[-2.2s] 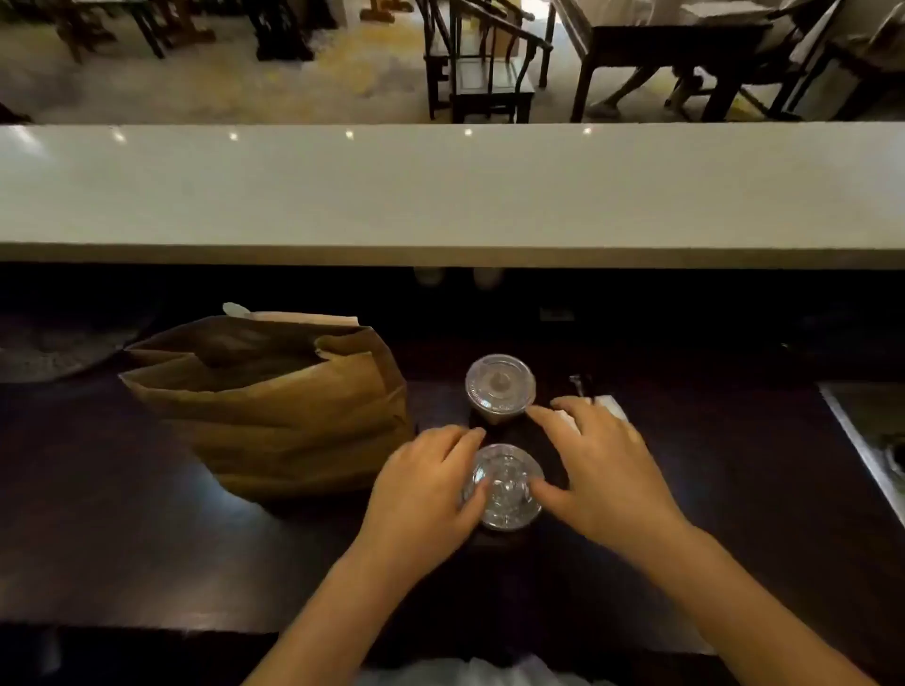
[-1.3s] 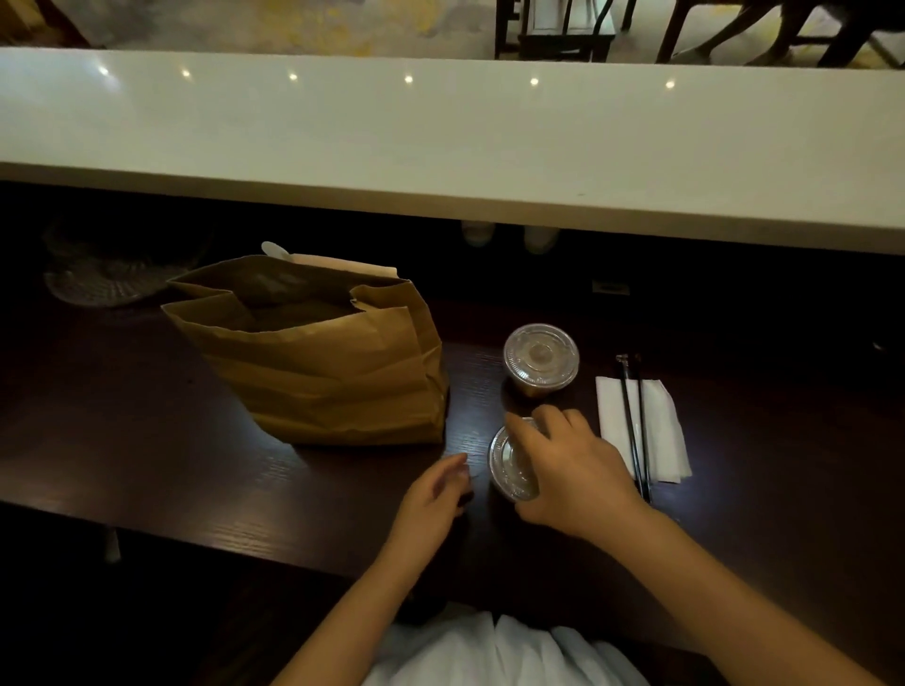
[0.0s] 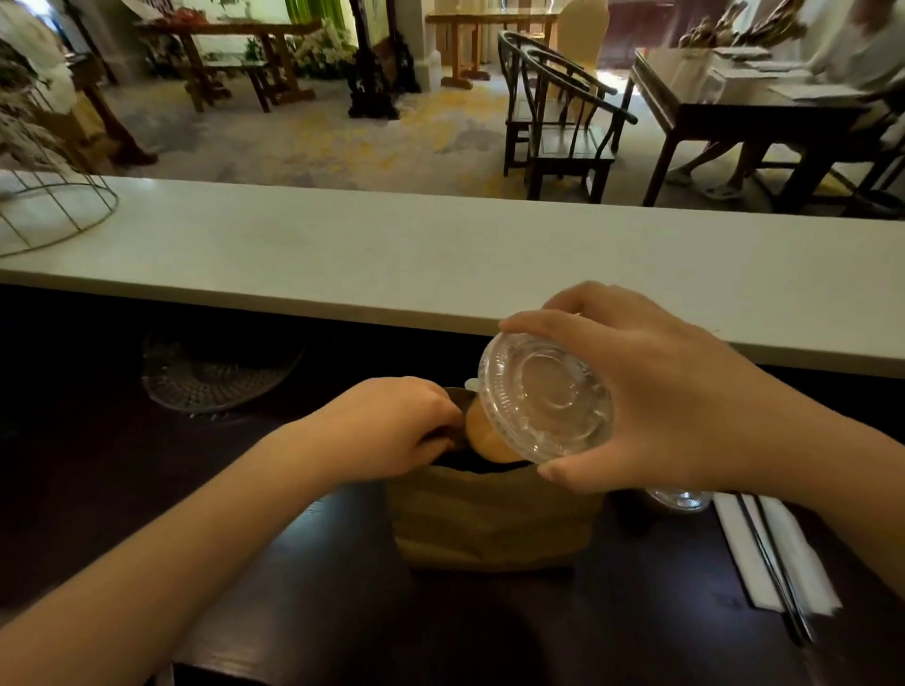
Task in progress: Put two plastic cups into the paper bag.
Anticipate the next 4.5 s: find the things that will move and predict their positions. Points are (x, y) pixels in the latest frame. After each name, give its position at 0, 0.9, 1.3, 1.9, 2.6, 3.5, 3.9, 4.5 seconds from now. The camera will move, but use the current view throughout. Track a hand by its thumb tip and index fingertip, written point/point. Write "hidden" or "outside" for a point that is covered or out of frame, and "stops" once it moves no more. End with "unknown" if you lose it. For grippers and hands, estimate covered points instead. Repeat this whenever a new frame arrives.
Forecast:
lidded clear plastic cup: (537, 400) (449, 509) (434, 522) (418, 514) (415, 505) stops
lidded clear plastic cup: (682, 498) (682, 498) (682, 498) (682, 498) (682, 498) (666, 474) (666, 476) (774, 481)
brown paper bag: (492, 502) (494, 480) (486, 484) (489, 491) (442, 489) stops
left hand: (460, 440)/(472, 429) (426, 545)/(440, 382) (386, 534)/(396, 374) (387, 539)/(392, 391) (634, 456)/(598, 458) (666, 567)/(652, 482) (639, 513)/(602, 481) (659, 484)/(692, 482)
right hand: (538, 480)/(491, 319) (466, 519)/(424, 473) (463, 517)/(412, 491) (432, 544)/(391, 508) (645, 454)/(607, 422) (661, 509)/(661, 430) (666, 514)/(658, 432) (758, 536)/(719, 393)

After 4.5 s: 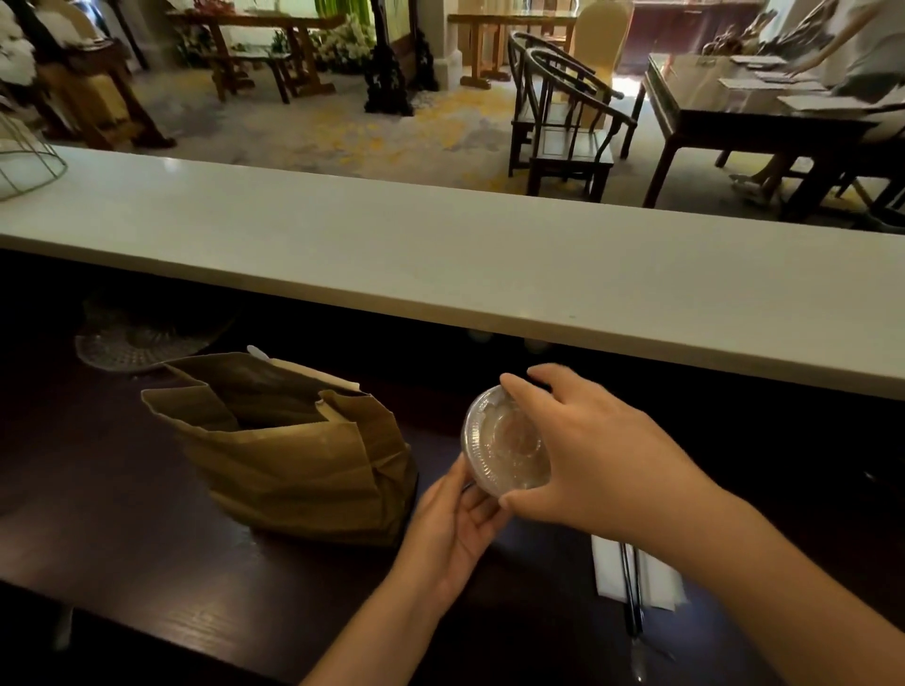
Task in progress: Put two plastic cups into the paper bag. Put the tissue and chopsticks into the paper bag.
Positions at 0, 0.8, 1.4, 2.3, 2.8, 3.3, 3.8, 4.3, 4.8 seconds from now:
lidded clear plastic cup: (506, 443) (212, 324) (196, 391) (314, 451) (329, 449) (334, 494) (305, 479) hidden hidden
brown paper bag: (290, 450) (290, 450) (285, 453) (319, 456) (335, 462) (345, 473) (359, 474) (298, 453) (298, 453)
left hand: (471, 455)/(500, 455) (235, 377)/(261, 369) (204, 457)/(271, 355) (165, 492)/(234, 344) (171, 489)/(225, 342) (186, 492)/(230, 346) (175, 485)/(233, 384) (300, 427)/(304, 437) (583, 580)/(583, 540)
right hand: (488, 495)/(484, 358) (193, 422)/(209, 236) (165, 444)/(194, 344) (300, 486)/(327, 411) (312, 481)/(343, 406) (343, 515)/(334, 446) (300, 485)/(314, 434) (347, 448)/(357, 429) (662, 605)/(663, 553)

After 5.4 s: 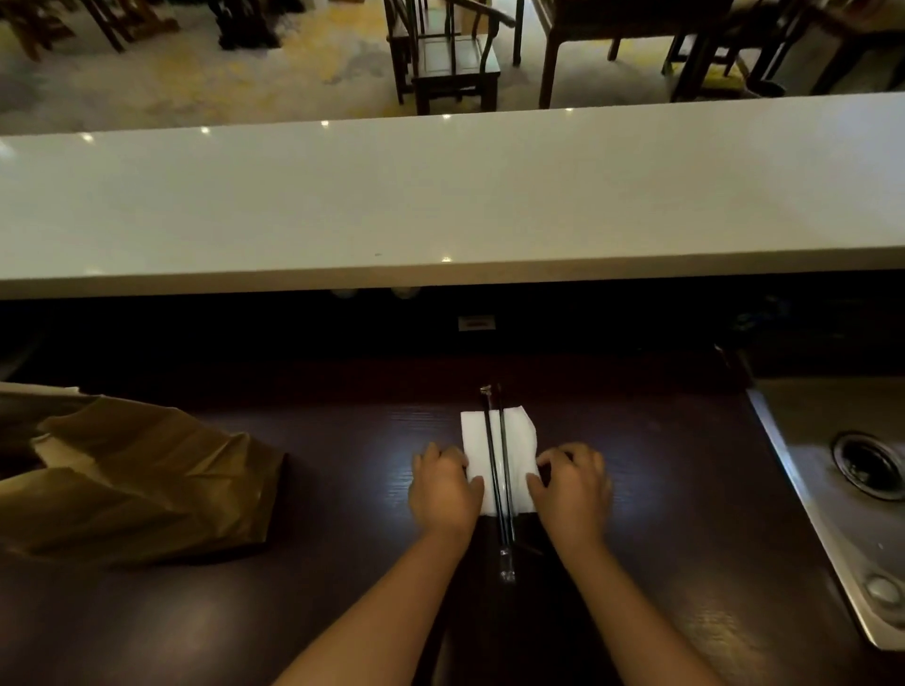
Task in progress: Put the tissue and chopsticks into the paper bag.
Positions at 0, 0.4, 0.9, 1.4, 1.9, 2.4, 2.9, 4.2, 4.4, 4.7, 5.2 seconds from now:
white tissue with black chopsticks: (499, 461) (497, 463) (470, 463) (455, 447) (299, 383) outside outside (33, 481) (70, 481) (130, 495) (121, 477)
brown paper bag: (134, 477) (134, 477) (134, 477) (134, 477) (134, 477) (134, 477) (173, 483) (196, 469) (189, 459) (187, 458) (172, 465)
left hand: (476, 474)/(465, 462) (476, 475)/(474, 478) (480, 473)/(483, 476) (457, 453)/(458, 446) (305, 385)/(307, 372) outside outside outside outside outside outside
right hand: (533, 479)/(541, 466) (526, 474)/(527, 469) (499, 482)/(483, 482) (463, 463)/(463, 441) (311, 403)/(304, 388) outside outside (72, 491)/(54, 482) (104, 481)/(90, 472) (132, 491)/(165, 479) (135, 476)/(179, 457)

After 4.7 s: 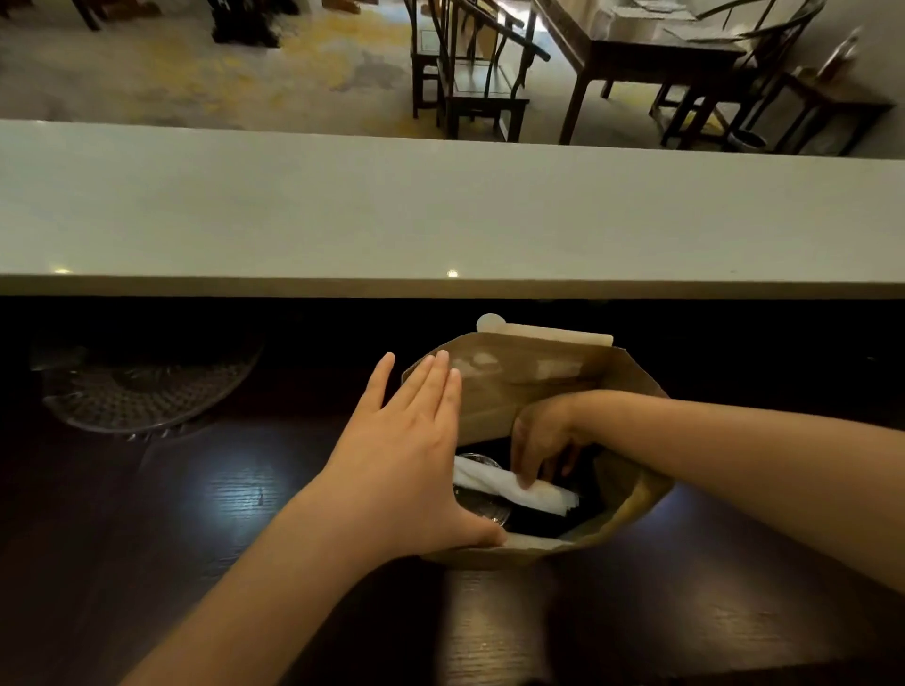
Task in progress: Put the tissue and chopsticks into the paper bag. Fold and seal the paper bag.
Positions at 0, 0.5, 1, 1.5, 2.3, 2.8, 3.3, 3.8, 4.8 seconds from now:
white tissue with black chopsticks: (513, 487) (514, 470) (546, 498) hidden hidden hidden hidden hidden hidden
brown paper bag: (534, 453) (536, 461) (531, 471) (514, 468) (501, 467) (520, 461) (520, 470) (519, 479) (526, 475)
left hand: (514, 515)/(464, 347) (519, 520)/(470, 347) (529, 486)/(483, 330) (470, 499)/(459, 471) (452, 444)/(463, 435) (444, 419)/(481, 415) (459, 437)/(462, 411) (557, 424)/(555, 430) (469, 450)/(472, 450)
right hand: (520, 483)/(513, 473) (530, 468)/(528, 452) (621, 348)/(598, 329) (624, 479)/(640, 440) (592, 426)/(584, 412) (621, 410)/(616, 410) (614, 428)/(604, 413) (553, 422)/(546, 428) (628, 427)/(630, 431)

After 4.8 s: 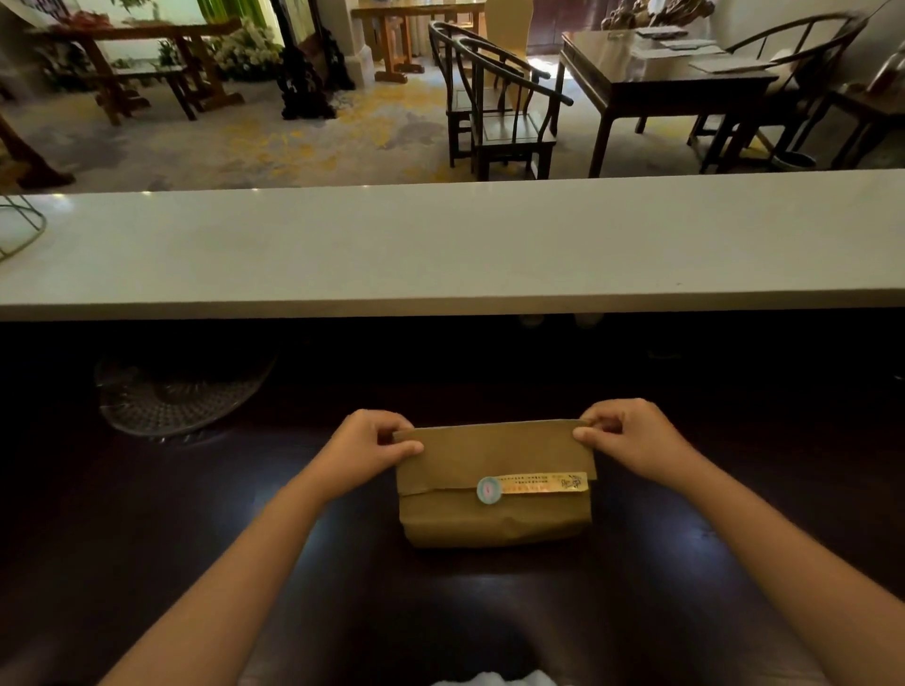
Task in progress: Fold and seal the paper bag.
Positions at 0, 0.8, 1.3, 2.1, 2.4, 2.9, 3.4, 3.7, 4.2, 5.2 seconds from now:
brown paper bag: (493, 484) (497, 486) (498, 483) (484, 482) (494, 483) (498, 479) (498, 485) (498, 481) (528, 426) (482, 444)
left hand: (420, 449)/(421, 448) (465, 500)/(454, 440) (478, 532)/(480, 468) (488, 544)/(492, 477) (490, 546)/(496, 480) (524, 541)/(503, 481) (503, 552)/(490, 481) (516, 549)/(490, 482) (566, 455)/(547, 418) (420, 471)/(435, 464)
right hand: (575, 433)/(573, 435) (560, 454)/(578, 455) (496, 512)/(496, 465) (497, 462)/(555, 408) (520, 466)/(577, 406) (555, 473)/(567, 432) (571, 467)/(572, 460) (572, 469)/(579, 459) (587, 472)/(599, 475) (501, 500)/(485, 466)

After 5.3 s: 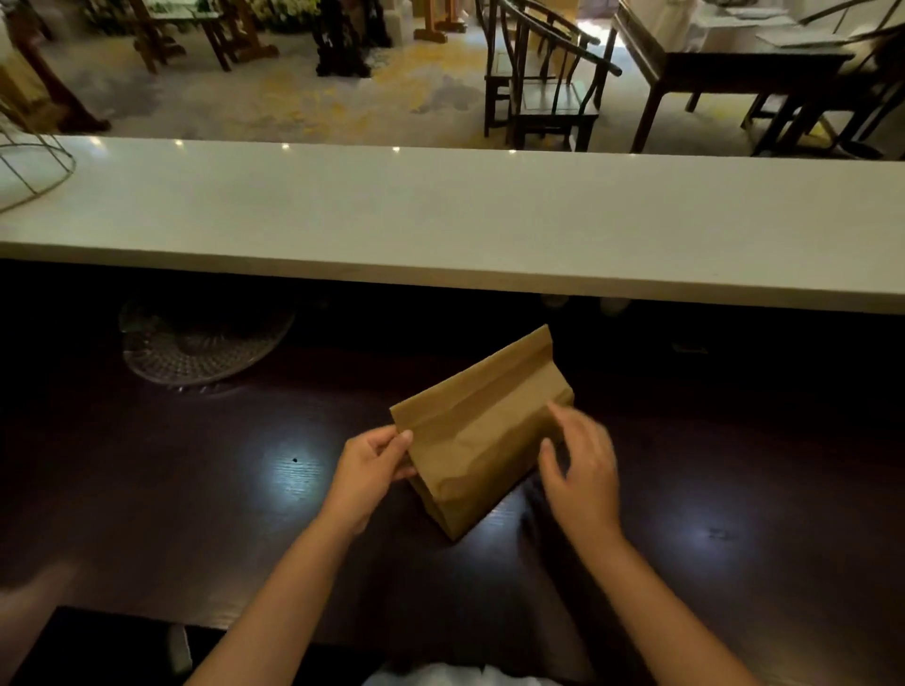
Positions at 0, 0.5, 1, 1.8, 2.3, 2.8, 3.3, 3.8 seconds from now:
brown paper bag: (481, 429) (481, 446) (478, 436) (523, 150) outside (530, 114) (525, 134) (526, 133)
left hand: (409, 434)/(427, 433) (391, 419)/(399, 412) (379, 401)/(385, 390) (379, 28)/(396, 20) outside (439, 42)/(448, 40) (440, 65)/(449, 59) (425, 57)/(412, 47)
right hand: (546, 437)/(549, 400) (566, 399)/(561, 387) (562, 387)/(564, 384) (688, 42)/(680, 46) outside (633, 44)/(628, 43) (622, 66)/(620, 72) (638, 74)/(640, 77)

